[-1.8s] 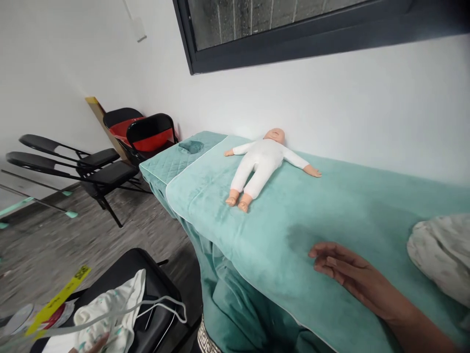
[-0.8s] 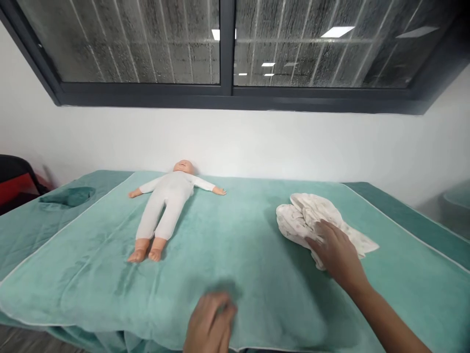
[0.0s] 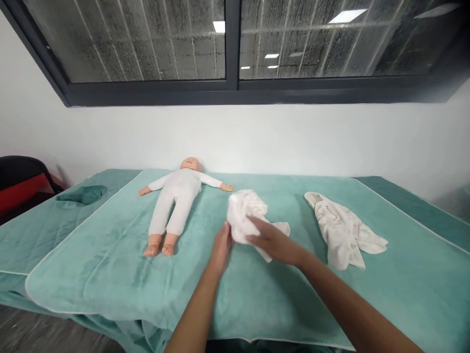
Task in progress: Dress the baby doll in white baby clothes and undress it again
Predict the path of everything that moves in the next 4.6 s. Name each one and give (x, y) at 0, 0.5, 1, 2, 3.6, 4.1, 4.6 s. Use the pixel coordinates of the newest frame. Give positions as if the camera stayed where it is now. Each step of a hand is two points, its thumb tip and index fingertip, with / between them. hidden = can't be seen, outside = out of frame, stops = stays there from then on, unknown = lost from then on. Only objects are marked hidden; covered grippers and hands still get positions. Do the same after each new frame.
white long-sleeved baby shirt: (342, 230) (342, 230) (342, 230) (281, 209) (214, 236) (224, 242) (219, 252)
white printed baby pants: (248, 218) (236, 237) (242, 256) (250, 248) hidden (368, 269) (368, 269)
left hand: (228, 222)/(241, 224) (230, 230)/(233, 223) (239, 253)/(245, 247) (235, 235)/(237, 219) (212, 227)/(224, 222) (240, 252)/(235, 240) (239, 250)/(248, 250)
right hand: (250, 237)/(246, 222) (264, 229)/(266, 217) (242, 256)/(241, 245) (284, 219)/(279, 203) unknown

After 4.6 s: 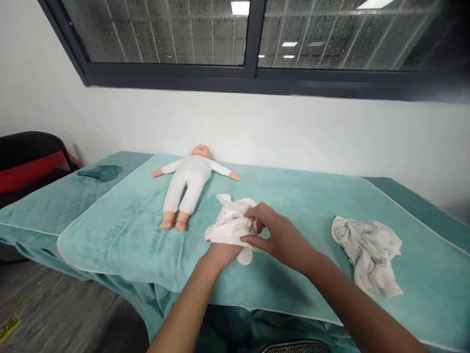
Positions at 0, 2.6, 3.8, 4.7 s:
white long-sleeved baby shirt: (232, 224) (265, 236) (268, 234) (273, 234)
white printed baby pants: (369, 250) (335, 247) (342, 229) (356, 232)
left hand: (247, 227)/(256, 227) (243, 215)/(243, 221) (242, 217)/(242, 222) (253, 208)/(252, 215)
right hand: (245, 237)/(245, 223) (334, 241)/(328, 235) (332, 223)/(327, 213) (302, 225)/(297, 206)

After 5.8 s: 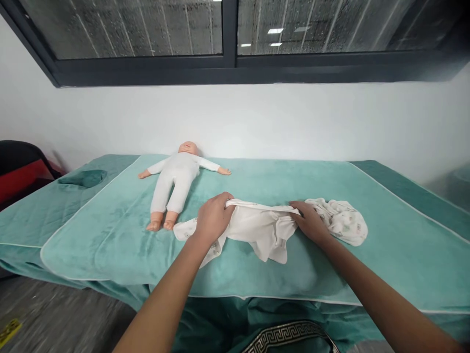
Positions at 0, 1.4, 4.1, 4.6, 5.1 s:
white long-sleeved baby shirt: (251, 227) (248, 209) (239, 195) stops
left hand: (232, 204)/(235, 205) (236, 190)/(235, 187) (258, 193)/(260, 197) (274, 200)/(277, 208) (270, 196)/(272, 205)
right hand: (293, 213)/(289, 208) (251, 188)/(253, 182) unknown

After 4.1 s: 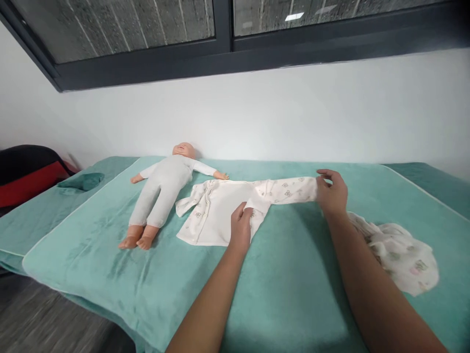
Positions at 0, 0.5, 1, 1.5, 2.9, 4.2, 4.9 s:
white long-sleeved baby shirt: (228, 211) (232, 211) (232, 211) (232, 211) (242, 212) (237, 212) (237, 218)
left hand: (252, 210)/(254, 214) (272, 221)/(277, 231) (266, 215)/(270, 228) (267, 214)/(270, 227) (302, 252)/(302, 237) (318, 264)/(306, 265) (195, 239)/(195, 222)

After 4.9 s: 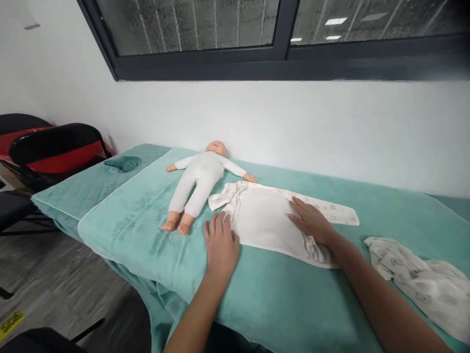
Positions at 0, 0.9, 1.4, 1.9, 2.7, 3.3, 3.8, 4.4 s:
white long-sleeved baby shirt: (268, 220) (274, 217) (275, 218) (276, 219) (280, 218) (281, 222) (280, 219) (274, 217)
left hand: (228, 232)/(230, 216) (218, 205)/(213, 195) (205, 204)/(208, 193) (208, 203)/(211, 197) (212, 208)/(214, 202) (238, 234)/(238, 232) (233, 232)/(234, 236) (206, 228)/(204, 222)
right hand: (292, 216)/(289, 203) (243, 193)/(247, 187) stops

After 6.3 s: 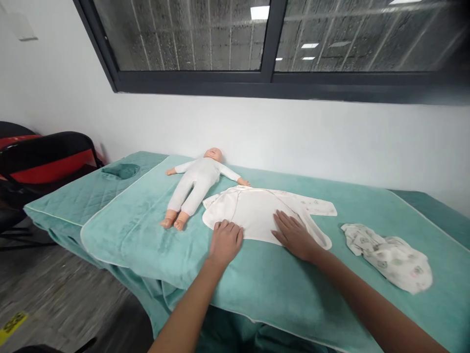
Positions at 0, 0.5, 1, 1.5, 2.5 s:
baby doll: (201, 176) (201, 176) (200, 178) (211, 164) (267, 210)
left hand: (242, 230)/(238, 236) (223, 221)/(223, 217) (192, 213)/(185, 205) (204, 204)/(197, 198) (263, 241)/(260, 229)
right hand: (274, 234)/(273, 216) (260, 223)/(255, 211) unknown

